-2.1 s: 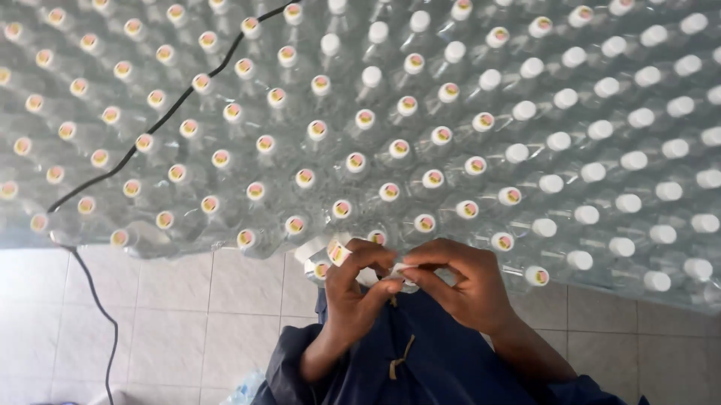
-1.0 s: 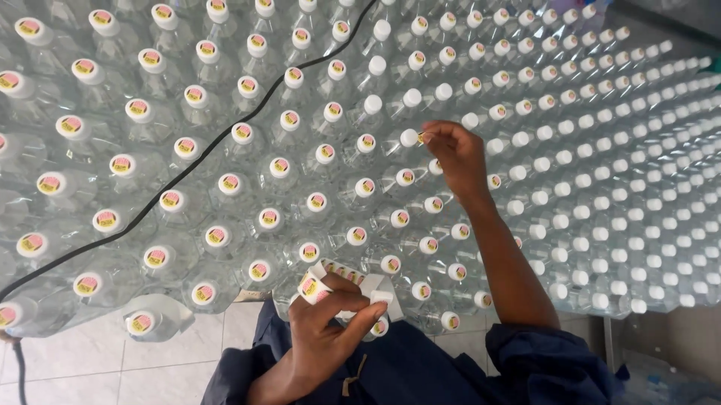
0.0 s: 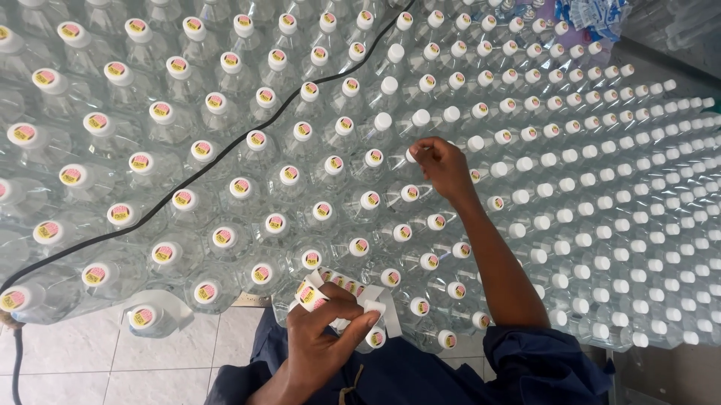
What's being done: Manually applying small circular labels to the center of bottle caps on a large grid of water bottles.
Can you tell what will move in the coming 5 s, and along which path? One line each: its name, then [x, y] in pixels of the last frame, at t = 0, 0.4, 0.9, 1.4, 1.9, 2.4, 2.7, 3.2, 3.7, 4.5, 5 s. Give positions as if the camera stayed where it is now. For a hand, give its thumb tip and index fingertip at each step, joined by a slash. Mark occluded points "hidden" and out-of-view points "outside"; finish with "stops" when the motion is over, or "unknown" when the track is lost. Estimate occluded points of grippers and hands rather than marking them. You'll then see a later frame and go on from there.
strip of round labels on white backing: [336, 292] [339, 291] [348, 287] [349, 290] [342, 291] [338, 290] [336, 291] [338, 285] [367, 288] [352, 283] [348, 287]
round pink and yellow label: hidden hidden [376, 286] [384, 285] [393, 125] [383, 118] stops
round pink and yellow label: hidden hidden hidden hidden hidden hidden hidden hidden [392, 273] [422, 174] [424, 116]
left hand: [370, 320]/[366, 315] [376, 300]/[367, 314] [381, 299]/[370, 283] [378, 293]/[379, 285] [377, 298]/[369, 294] [371, 297]/[365, 299] [371, 298]/[366, 301] [369, 285]/[362, 290] [388, 285]/[378, 259] [399, 287]/[387, 287] [391, 292]/[382, 292]
right hand: [414, 148]/[417, 146] [430, 154]/[422, 155] [389, 295]/[386, 281] [390, 291]/[386, 279] [397, 130]/[395, 127] [388, 115]/[387, 117] [382, 116]/[395, 96] [390, 136]/[383, 139] [397, 274]/[389, 260] [424, 177]/[419, 176] [428, 113]/[425, 116]

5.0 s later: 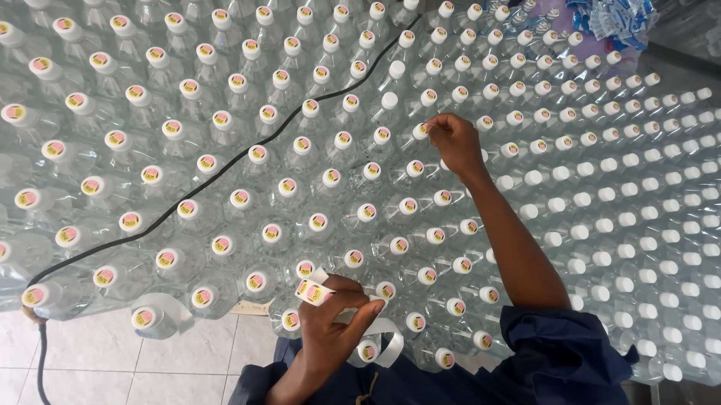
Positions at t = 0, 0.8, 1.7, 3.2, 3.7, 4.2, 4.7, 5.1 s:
strip of round labels on white backing: [336, 298] [334, 298] [335, 307] [324, 303] [321, 298] [327, 299] [319, 310] [313, 294]
left hand: [378, 306]/[370, 305] [374, 307]/[368, 307] [356, 288]/[348, 301] [350, 322]/[338, 325] [346, 318]/[334, 323] [340, 299]/[330, 308] [343, 318]/[338, 298] [349, 305]/[346, 298]
right hand: [429, 127]/[427, 130] [431, 119]/[432, 134] [379, 270]/[372, 250] [395, 94]/[393, 100] [387, 96]/[398, 79] [395, 109]/[391, 120] [350, 312]/[347, 302] [357, 306]/[350, 297]

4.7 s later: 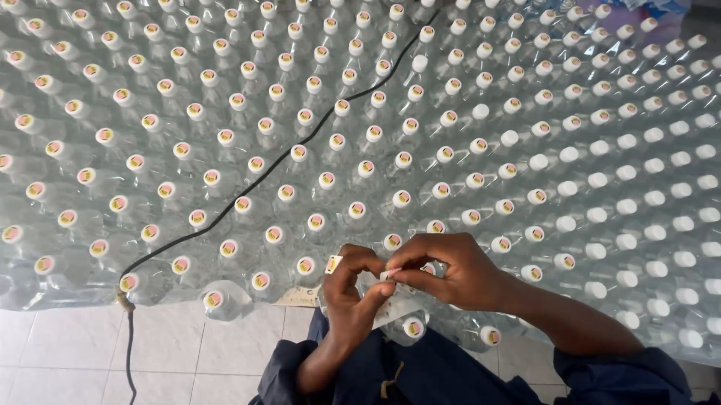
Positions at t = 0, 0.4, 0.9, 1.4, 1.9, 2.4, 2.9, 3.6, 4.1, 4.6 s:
strip of round labels on white backing: [366, 279] [359, 266] [359, 274] [351, 267] [349, 264] [347, 260] [350, 261] [348, 262] [358, 261] [363, 264]
round pink and yellow label: [386, 275] [392, 271] [434, 62] [419, 59] [424, 54] [419, 57] [416, 58] stops
round pink and yellow label: hidden hidden hidden hidden hidden hidden hidden hidden [380, 277] [397, 277]
left hand: [388, 284]/[382, 270] [393, 276]/[389, 269] [392, 297]/[378, 303] [374, 277]/[364, 287] [366, 274]/[357, 283] [364, 269]/[356, 279] [365, 271]/[360, 277] [367, 271]/[360, 280] [385, 279]/[379, 287] [397, 284]/[398, 273]
right hand: [395, 279]/[391, 270] [401, 274]/[394, 265] [437, 62]/[434, 63] [421, 55]/[422, 60] [421, 52]/[423, 55] [419, 55]/[421, 61] [416, 56]/[422, 50] [434, 52]/[425, 58] [386, 287]/[380, 272] [408, 287]/[402, 269]

